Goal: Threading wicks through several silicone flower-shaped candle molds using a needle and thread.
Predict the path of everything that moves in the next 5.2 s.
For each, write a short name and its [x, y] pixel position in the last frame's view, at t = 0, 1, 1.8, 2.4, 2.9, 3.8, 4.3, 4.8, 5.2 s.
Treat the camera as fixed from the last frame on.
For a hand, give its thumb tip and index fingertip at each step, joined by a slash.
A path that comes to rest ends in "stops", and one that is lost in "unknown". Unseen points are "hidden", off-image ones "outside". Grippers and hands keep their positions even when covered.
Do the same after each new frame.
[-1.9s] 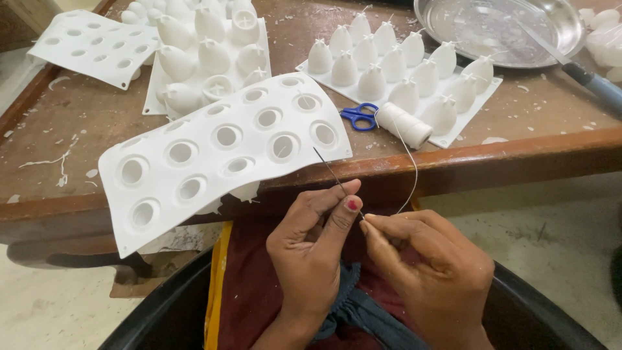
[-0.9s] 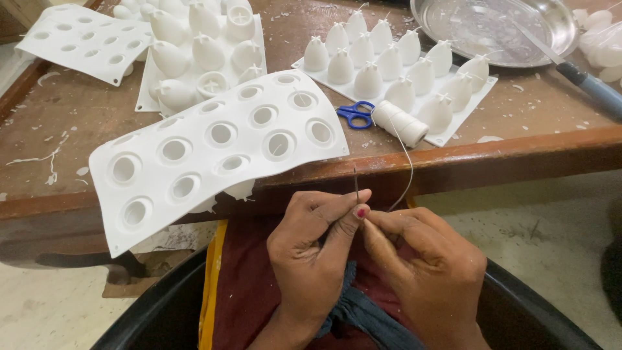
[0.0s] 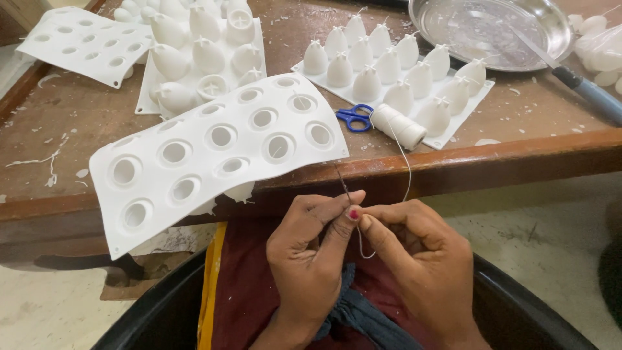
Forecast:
white silicone mold with fifteen cavities: [220, 150] [220, 150] [220, 150] [220, 150] [205, 154] [211, 146] [200, 176] [192, 176] [221, 185]
long metal needle: [348, 196] [339, 180] [345, 183] [353, 185] [367, 203] [382, 189] [382, 186] [362, 186] [364, 190]
left hand: [355, 211]/[355, 193] [350, 201]/[350, 184] [353, 208]/[351, 189] [357, 212]/[355, 192] [317, 163]/[299, 118] [281, 141]/[301, 122] [262, 254]/[296, 224] [275, 190]/[267, 163] [285, 123]/[275, 104]
right hand: [366, 223]/[362, 213] [374, 224]/[382, 207] [356, 233]/[369, 204] [358, 227]/[369, 194] [358, 228]/[356, 210] [375, 225]/[369, 203] [374, 218]/[370, 200] [353, 226]/[350, 209] [356, 225]/[353, 208]

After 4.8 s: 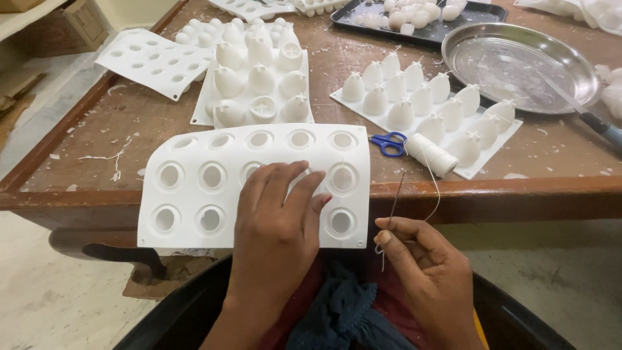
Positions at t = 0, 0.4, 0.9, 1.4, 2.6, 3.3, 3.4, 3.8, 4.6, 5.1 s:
white silicone mold with fifteen cavities: [255, 181] [267, 193] [235, 200] [250, 247] hidden [335, 95] [333, 96] [321, 113] stops
long metal needle: [395, 204] [397, 207] [415, 184] [391, 194] [468, 205] [415, 221] [402, 223] [359, 215] stops
left hand: [322, 199]/[318, 175] [329, 141]/[320, 124] [325, 189]/[332, 184] [309, 247]/[316, 241] unknown
right hand: [385, 240]/[382, 224] [388, 240]/[385, 224] [396, 220]/[393, 203] [379, 227]/[374, 211] [455, 243]/[446, 228] [428, 258]/[421, 245] [414, 263]/[409, 250] [370, 248]/[359, 238] [369, 245]/[358, 235] [368, 249]/[357, 242]

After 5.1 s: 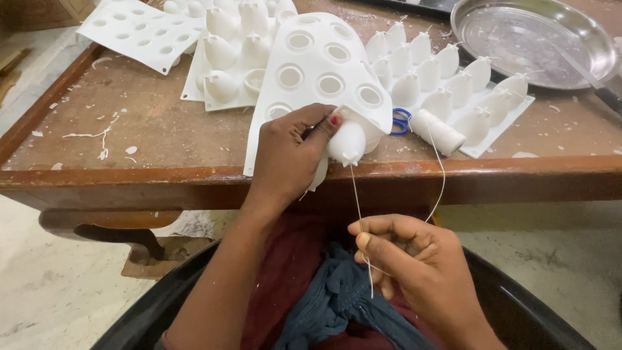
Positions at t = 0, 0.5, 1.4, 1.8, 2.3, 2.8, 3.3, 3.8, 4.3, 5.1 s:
white silicone mold with fifteen cavities: [319, 92] [316, 94] [320, 95] [323, 94] [320, 96] [326, 100] [323, 108] [323, 107] [328, 105] [322, 109]
long metal needle: [358, 202] [362, 211] [363, 163] [330, 121] [321, 116] [274, 126] [303, 147] [338, 173] [339, 179] [356, 204]
white wick thread: [444, 181] [440, 180] [449, 175] [399, 206] [379, 224] [369, 211] [414, 204] [448, 197] [461, 196] [425, 231]
left hand: [337, 119]/[338, 113] [339, 140]/[354, 122] [342, 130]/[349, 124] [354, 133]/[353, 139] [328, 115]/[337, 125] [259, 96]/[269, 103] [332, 151]/[304, 134] [322, 169]/[334, 158] [325, 177]/[334, 168] [357, 199]/[365, 187]
right hand: [367, 239]/[355, 231] [369, 235]/[357, 227] [369, 198]/[367, 188] [402, 181]/[398, 175] [380, 167]/[368, 153] [379, 180]/[384, 160] [352, 223]/[354, 213] [397, 215]/[389, 212] [415, 228]/[408, 223] [433, 168]/[434, 162]

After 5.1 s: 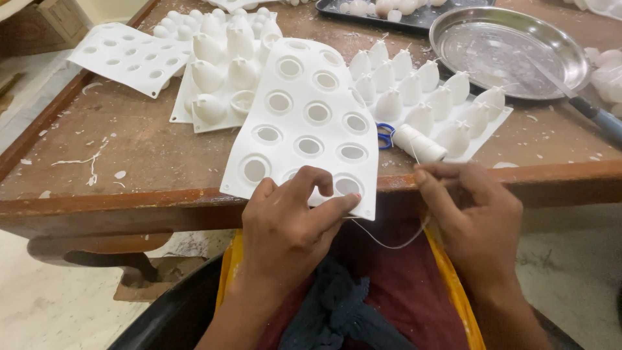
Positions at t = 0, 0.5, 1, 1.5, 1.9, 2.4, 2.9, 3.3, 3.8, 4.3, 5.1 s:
white silicone mold with fifteen cavities: [309, 126] [306, 120] [301, 118] [315, 114] [319, 114] [318, 114] [320, 114] [318, 115] [319, 121] stops
long metal needle: [345, 217] [312, 207] hidden hidden hidden hidden hidden hidden [319, 239] [326, 246] [332, 252]
white wick thread: [408, 242] [409, 216] [409, 216] [409, 216] [409, 216] [409, 216] [409, 216] [409, 216] [409, 216] [426, 172] [427, 193]
small blue-handled scissors: [384, 136] [380, 125] [379, 109] [432, 132] [363, 282] [351, 259] [350, 243] [414, 222] [470, 108] [481, 125] [481, 125]
left hand: [346, 212]/[353, 200] [333, 191]/[335, 182] [319, 172]/[312, 166] [308, 161]/[302, 157] [310, 155]/[305, 153] [310, 159]/[305, 156] [312, 160]/[306, 158] [318, 173]/[310, 165] [347, 222]/[341, 193] [382, 255]/[385, 253] [359, 247]/[367, 249]
right hand: [419, 178]/[419, 173] [384, 131]/[380, 112] [389, 129]/[394, 115] [439, 154]/[446, 132] [398, 297]/[341, 302] [382, 268]/[327, 277] [377, 249]/[335, 263] [404, 231]/[411, 209] [488, 109]/[480, 107] [406, 219]/[398, 213] [383, 244]/[379, 237]

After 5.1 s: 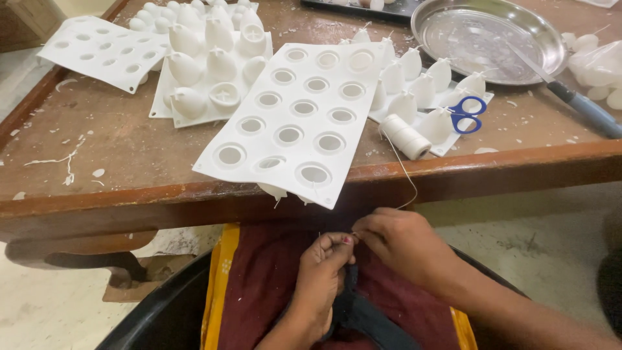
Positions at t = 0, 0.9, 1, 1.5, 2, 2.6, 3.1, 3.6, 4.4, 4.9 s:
long metal needle: [323, 248] hidden hidden hidden [328, 225] [312, 223] [321, 230] [326, 234] [332, 242] [335, 247]
white wick thread: [413, 187] [413, 187] [413, 186] [417, 185] [424, 188] [421, 186] [421, 195] [420, 199] [413, 197] [410, 200]
left hand: [349, 242]/[357, 243] [348, 240]/[345, 242] [348, 239]/[345, 239] [330, 234]/[348, 243] [312, 224]/[332, 223] [329, 229]/[327, 217] [339, 236]/[335, 221] [345, 238]/[341, 223] [351, 244]/[348, 231] [357, 248]/[351, 235]
right hand: [373, 238]/[369, 232] [368, 250]/[356, 248] [370, 246]/[360, 247] [385, 252]/[380, 235] [391, 242]/[379, 234] [386, 243]/[381, 239] [378, 254]/[380, 236] [376, 264]/[381, 242] [377, 255]/[384, 238] [376, 257]/[382, 237]

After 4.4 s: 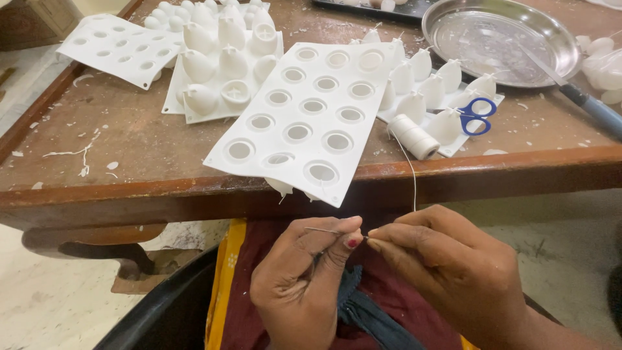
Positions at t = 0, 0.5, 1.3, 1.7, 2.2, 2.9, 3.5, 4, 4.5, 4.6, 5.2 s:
long metal needle: [335, 232] [338, 236] [340, 240] [343, 242] [346, 223] [352, 224] [325, 217] [327, 221] [332, 224] [335, 227] [347, 235]
left hand: [354, 235]/[351, 222] [359, 238]/[354, 225] [361, 240]/[357, 224] [363, 242]/[361, 226] [360, 234]/[357, 223] [361, 234]/[361, 234] [338, 224]/[331, 210] [343, 227]/[336, 214] [348, 230]/[341, 220] [350, 231]/[343, 223] [361, 235]/[350, 227]
right hand: [379, 247]/[386, 230] [378, 249]/[384, 228] [378, 255]/[389, 222] [377, 256]/[388, 224] [382, 248]/[395, 204] [382, 248]/[372, 238] [383, 249]/[384, 239] [379, 254]/[380, 243] [376, 254]/[378, 242] [378, 253]/[380, 242] [373, 254]/[379, 237]

